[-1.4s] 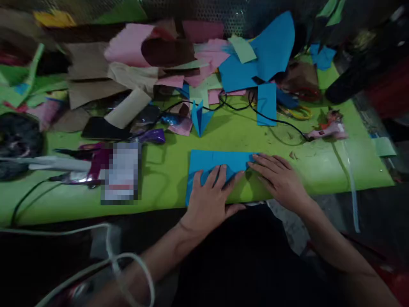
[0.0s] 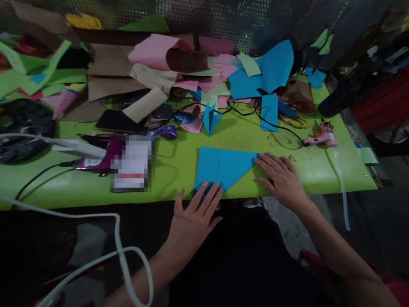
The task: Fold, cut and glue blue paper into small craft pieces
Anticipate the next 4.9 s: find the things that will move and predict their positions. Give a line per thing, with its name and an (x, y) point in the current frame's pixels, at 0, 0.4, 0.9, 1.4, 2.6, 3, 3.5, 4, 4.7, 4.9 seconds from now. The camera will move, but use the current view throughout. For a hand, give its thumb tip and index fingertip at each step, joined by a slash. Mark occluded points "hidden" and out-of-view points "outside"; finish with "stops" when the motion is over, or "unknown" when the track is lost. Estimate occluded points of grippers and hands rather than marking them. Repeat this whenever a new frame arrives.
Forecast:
blue paper sheet: (222, 168) (221, 167) (226, 159) (226, 165) (238, 130) (238, 141) (242, 136) (237, 132) (234, 133) (234, 126)
left hand: (221, 212)/(225, 189) (220, 208)/(227, 189) (228, 198)/(228, 176) (202, 185)/(205, 175) (216, 124)/(217, 124) (209, 129)/(210, 127) (214, 135)/(213, 117) (221, 136)/(220, 132) (208, 119)/(213, 118) (227, 137)/(227, 129)
right hand: (260, 178)/(254, 160) (258, 177)/(250, 161) (254, 173)/(250, 160) (233, 162)/(234, 147) (249, 126)/(250, 119) (250, 129)/(253, 125) (253, 126)/(256, 125) (243, 134)/(242, 132) (238, 137)/(233, 141) (241, 135)/(246, 126)

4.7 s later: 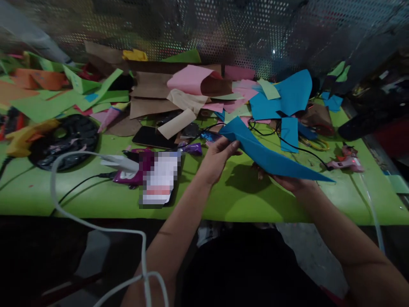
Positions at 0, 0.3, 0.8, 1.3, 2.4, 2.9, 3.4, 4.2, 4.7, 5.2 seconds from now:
blue paper sheet: (263, 155) (263, 149) (267, 155) (263, 180) (261, 176) (258, 176) (257, 173) (259, 174) (260, 177) (265, 179)
left hand: (242, 142)/(243, 141) (257, 160)/(255, 150) (255, 168)/(251, 166) unknown
right hand: (267, 160)/(259, 162) (270, 158)/(274, 149) (280, 205)/(297, 163) (292, 194)/(283, 194) (282, 185)/(281, 177) (281, 185)/(281, 164) (281, 185)/(279, 164) (279, 211)/(270, 193) (284, 203)/(276, 191) (309, 133)/(305, 122)

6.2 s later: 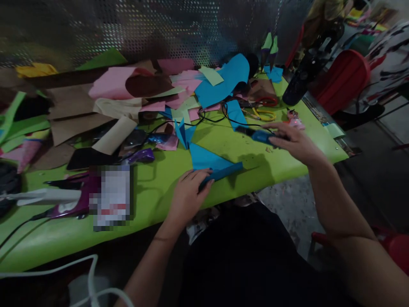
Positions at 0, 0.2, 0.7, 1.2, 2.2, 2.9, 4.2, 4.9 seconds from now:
blue utility knife: (261, 136) (264, 156) (260, 167) (261, 167) (261, 168) (261, 173) (265, 170) (256, 175)
left hand: (212, 180)/(213, 178) (208, 178)/(209, 177) (207, 171)/(203, 175) (208, 167)/(213, 158) unknown
right hand: (269, 137)/(263, 126) (267, 160)/(259, 151) (263, 173)/(254, 162) (264, 171)/(254, 162) (265, 173)/(254, 162) (263, 179)/(254, 167) (268, 175)/(262, 163) (259, 179)/(252, 167)

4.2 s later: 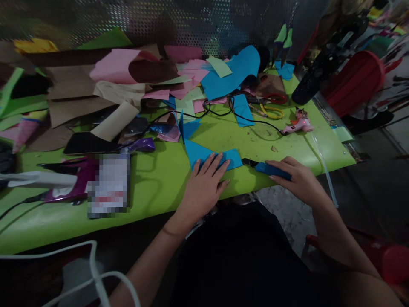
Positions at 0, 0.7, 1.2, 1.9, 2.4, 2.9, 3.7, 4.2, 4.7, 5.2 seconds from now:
blue paper sheet: (208, 156) (209, 156) (209, 157) (218, 162) (219, 163) (215, 163) (208, 140) (209, 133) (205, 130) (222, 138)
blue utility knife: (268, 170) (259, 174) (251, 176) (244, 178) (230, 183) (240, 175) (249, 97) (252, 99) (256, 101) (256, 101)
blue paper offcut strip: hidden hidden hidden hidden hidden hidden hidden (226, 103) (216, 94) (216, 94)
left hand: (227, 180)/(229, 161) (229, 182)/(231, 161) (232, 184)/(232, 161) (206, 173)/(219, 165) (208, 174)/(220, 164) (204, 164)/(215, 150) (205, 139)/(197, 144) (202, 132)/(198, 139) (197, 131)/(193, 139) (214, 154)/(206, 126)
right hand: (271, 175)/(266, 162) (262, 178)/(256, 166) (256, 183)/(248, 170) (248, 185)/(241, 172) (234, 191)/(227, 178) (241, 182)/(231, 168) (252, 99)/(251, 91) (230, 95)/(240, 104) (247, 94)/(251, 98) (227, 118)/(229, 98)

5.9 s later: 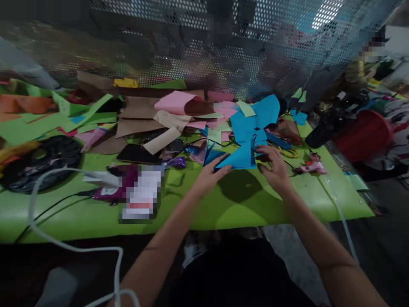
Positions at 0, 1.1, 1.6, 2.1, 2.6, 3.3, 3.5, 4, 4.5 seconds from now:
blue paper sheet: (240, 157) (237, 186) (235, 183) (233, 183) (233, 183) (231, 183) (231, 183) (233, 181) (234, 181)
left hand: (233, 166)/(230, 156) (239, 228)/(239, 198) (220, 191)/(212, 204) (216, 187)/(214, 175) (216, 187)/(214, 177) (216, 185)/(216, 187) (217, 185)/(216, 187) (219, 188)/(224, 186) (233, 212)/(237, 191)
right hand: (259, 164)/(255, 152) (265, 201)/(255, 200) (252, 183)/(254, 180) (249, 178)/(249, 177) (249, 176)/(248, 169) (247, 178)/(247, 180) (247, 176)/(246, 179) (247, 177)/(248, 179) (249, 176)/(247, 175)

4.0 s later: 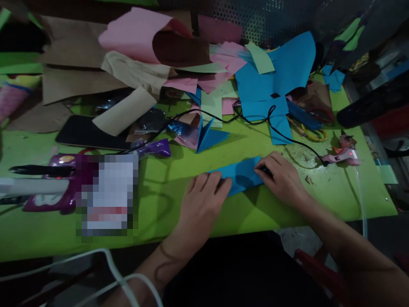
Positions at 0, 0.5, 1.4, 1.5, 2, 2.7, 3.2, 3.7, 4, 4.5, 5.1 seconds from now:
blue paper sheet: (238, 175) (240, 174) (237, 178) (238, 179) (229, 182) (233, 180) (229, 197) (222, 187) (222, 183) stops
left hand: (219, 186)/(226, 181) (238, 214)/(243, 188) (214, 223)/(220, 199) (215, 223)/(220, 200) (206, 221)/(208, 197) (209, 205)/(206, 171) (193, 224)/(210, 225) (208, 207)/(208, 206) (203, 187)/(196, 170) (202, 186)/(196, 169) (194, 192)/(198, 190)
right hand: (257, 169)/(257, 171) (261, 170)/(258, 167) (266, 203)/(257, 188) (263, 196)/(256, 184) (232, 198)/(221, 163) (249, 175)/(239, 180) (258, 195)/(250, 206) (251, 193)/(250, 195) (245, 181)/(258, 189) (243, 182)/(235, 176) (242, 181)/(233, 173)

